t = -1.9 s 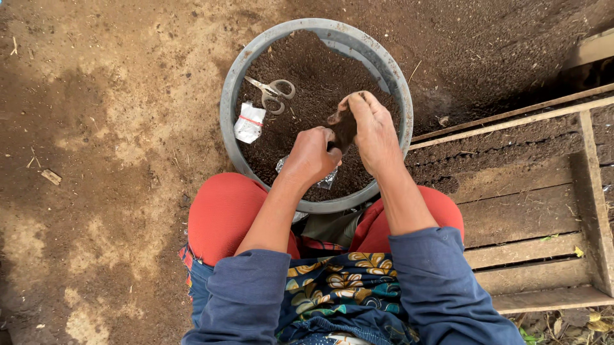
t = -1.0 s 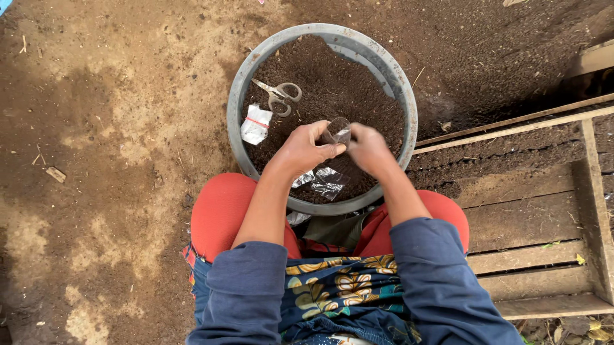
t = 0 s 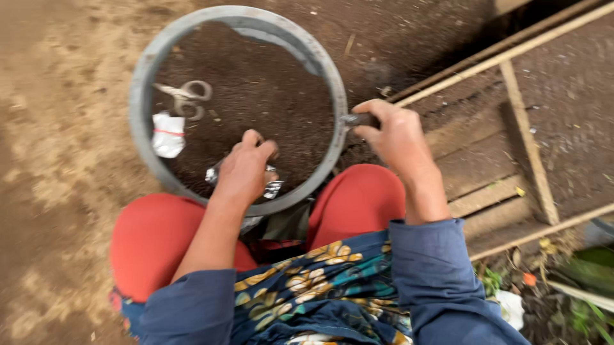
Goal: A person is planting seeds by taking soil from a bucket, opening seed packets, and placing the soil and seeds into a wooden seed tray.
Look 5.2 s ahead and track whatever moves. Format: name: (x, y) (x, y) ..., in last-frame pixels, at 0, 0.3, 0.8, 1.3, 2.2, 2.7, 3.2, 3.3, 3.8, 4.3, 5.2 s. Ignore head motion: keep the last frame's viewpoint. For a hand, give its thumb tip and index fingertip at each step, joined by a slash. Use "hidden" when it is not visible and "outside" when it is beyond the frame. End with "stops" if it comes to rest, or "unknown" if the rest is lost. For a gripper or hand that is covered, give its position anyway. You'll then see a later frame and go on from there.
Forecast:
small clear plastic seedling bag: (360, 120) (424, 147) hidden hidden hidden hidden hidden hidden hidden hidden hidden
small clear plastic seedling bag: (270, 182) (284, 155) (281, 137) (260, 145) (240, 141) (251, 150) (256, 146) (256, 141) (260, 135) (264, 143) (421, 145)
left hand: (274, 181)/(273, 159) (281, 153)/(278, 146) (271, 132)/(268, 114) (255, 123)/(260, 126) (230, 137)/(244, 134) (259, 149)/(254, 132) (253, 144)/(260, 124) (251, 143)/(253, 118) (285, 148)/(277, 141) (284, 148)/(280, 134) (240, 159)/(238, 165)
right hand: (357, 133)/(356, 113) (420, 158)/(422, 149) (392, 128)/(395, 122) (263, 125)/(268, 115) (253, 145)/(247, 126) (257, 88)/(249, 99) (280, 151)/(271, 145) (284, 144)/(274, 139) (278, 90)/(280, 103) (253, 168)/(245, 125) (410, 146)/(412, 151)

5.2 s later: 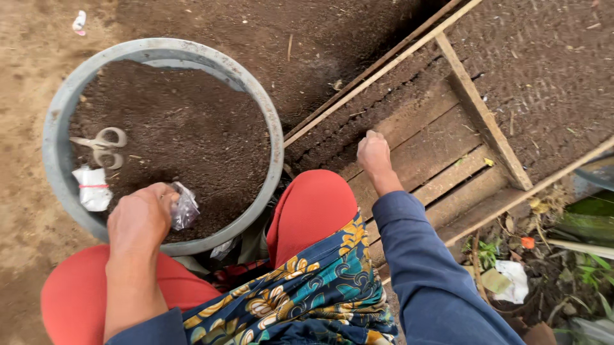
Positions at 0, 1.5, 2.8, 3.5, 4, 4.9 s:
small clear plastic seedling bag: (182, 205) (148, 194) (177, 170) (202, 162) (272, 143) hidden
left hand: (169, 196)/(172, 202) (126, 185)/(143, 184) (180, 185)/(174, 155) (218, 174)/(210, 155) (256, 159)/(250, 151) (215, 158)/(225, 153)
right hand: (363, 138)/(367, 143) (149, 176)/(136, 140) (193, 170)/(176, 167) (113, 134)/(133, 165) (277, 153)/(270, 136) (357, 125)/(360, 116)

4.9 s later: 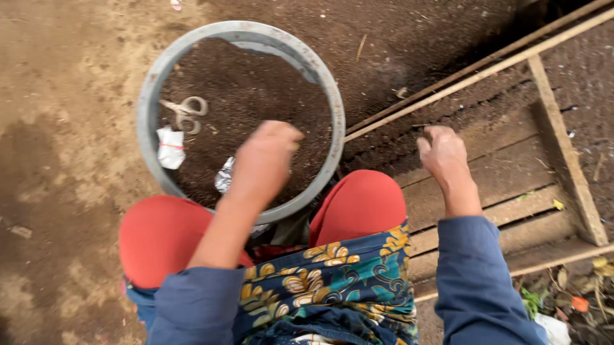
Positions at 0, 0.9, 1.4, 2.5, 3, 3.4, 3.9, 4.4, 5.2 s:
small clear plastic seedling bag: (226, 175) (235, 171) (241, 173) (242, 161) (243, 155) (247, 145) (255, 144) (263, 155) (445, 147)
left hand: (283, 145)/(293, 142) (226, 149)/(228, 150) (224, 145)/(232, 147) (240, 155)/(252, 149) (248, 160)/(247, 143) (245, 155)/(248, 132) (273, 157)/(269, 149) (277, 164)/(280, 133) (440, 188)/(443, 165)
right hand: (422, 139)/(426, 131) (233, 151)/(236, 144) (228, 147)/(231, 142) (249, 101)/(250, 108) (225, 114)/(225, 123) (273, 152)/(263, 148) (253, 101)/(256, 117) (250, 180)/(237, 146) (445, 149)/(446, 145)

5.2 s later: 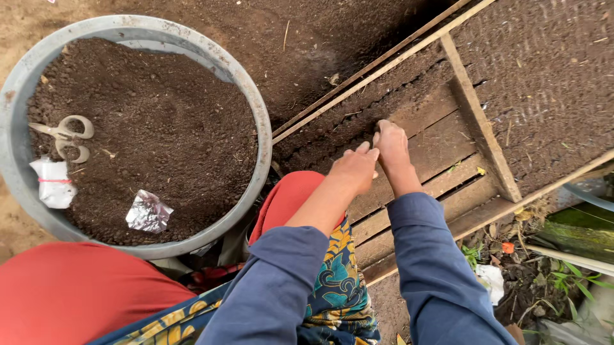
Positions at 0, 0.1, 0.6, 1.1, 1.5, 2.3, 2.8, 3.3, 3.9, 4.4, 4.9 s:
small clear plastic seedling bag: (149, 212) (149, 212) (155, 208) (140, 191) (139, 197) (113, 199) (147, 191) (142, 183) (139, 170) (162, 174) (232, 160)
left hand: (375, 174)/(376, 151) (377, 172)/(376, 155) (145, 184)/(139, 173) (135, 183)/(133, 179) (124, 182)/(132, 181) (105, 190)/(122, 192) (151, 190)/(156, 174) (154, 188)/(161, 167) (164, 178)/(164, 174) (187, 184)/(176, 149) (234, 173)/(229, 144)
right hand: (377, 133)/(378, 128) (371, 128)/(376, 133) (310, 125)/(297, 119) (133, 169)/(141, 150) (138, 178)/(143, 164) (171, 213)/(138, 146) (127, 117)/(122, 134) (167, 189)/(152, 187) (183, 185)/(182, 170) (84, 157)/(113, 189) (246, 167)/(237, 150)

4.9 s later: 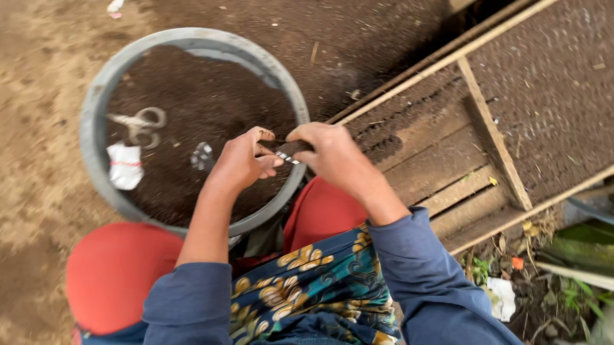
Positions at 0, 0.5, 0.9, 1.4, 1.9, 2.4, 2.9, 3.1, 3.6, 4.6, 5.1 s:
small clear plastic seedling bag: (286, 150) (402, 135) hidden hidden hidden hidden hidden hidden hidden hidden hidden
small clear plastic seedling bag: (202, 156) (202, 156) (202, 156) (206, 165) (147, 158) (190, 163) (195, 182) (201, 182) (212, 182) (216, 159) (209, 159)
left hand: (283, 164)/(277, 140) (401, 176)/(401, 161) (296, 126)/(295, 117) (204, 161)/(197, 154) (140, 161)/(132, 150) (182, 165)/(179, 155) (176, 161)/(186, 151) (193, 163)/(201, 165) (201, 173)/(215, 172) (215, 172)/(210, 147) (227, 168)/(221, 146)
right hand: (299, 157)/(293, 141) (401, 134)/(402, 131) (391, 140)/(396, 127) (257, 195)/(253, 199) (156, 227)/(153, 220) (196, 139)/(187, 127) (202, 173)/(206, 165) (195, 190)/(204, 184) (238, 145)/(225, 129) (240, 166)/(227, 158) (240, 140)/(225, 134)

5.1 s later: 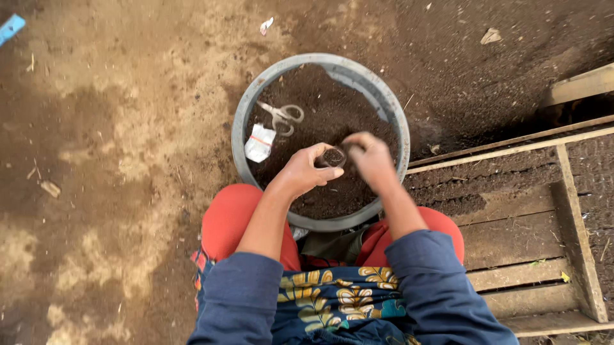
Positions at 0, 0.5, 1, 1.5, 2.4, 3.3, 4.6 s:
white bundle of plastic bags with red rubber band: (260, 143) (260, 143) (260, 143) (260, 143) (257, 137) (268, 113) (311, 155)
small clear plastic seedling bag: (331, 158) (336, 167) (427, 167) (490, 200) hidden hidden hidden
left hand: (343, 171)/(338, 152) (347, 182)/(340, 157) (367, 166)/(372, 144) (465, 244)/(486, 226) (248, 136)/(243, 123) (278, 120)/(264, 111) (314, 145)/(307, 135)
right hand: (353, 152)/(343, 143) (342, 137)/(339, 155) (425, 176)/(430, 159) (488, 203)/(493, 196) (310, 212)/(285, 202) (248, 162)/(252, 159) (322, 148)/(331, 143)

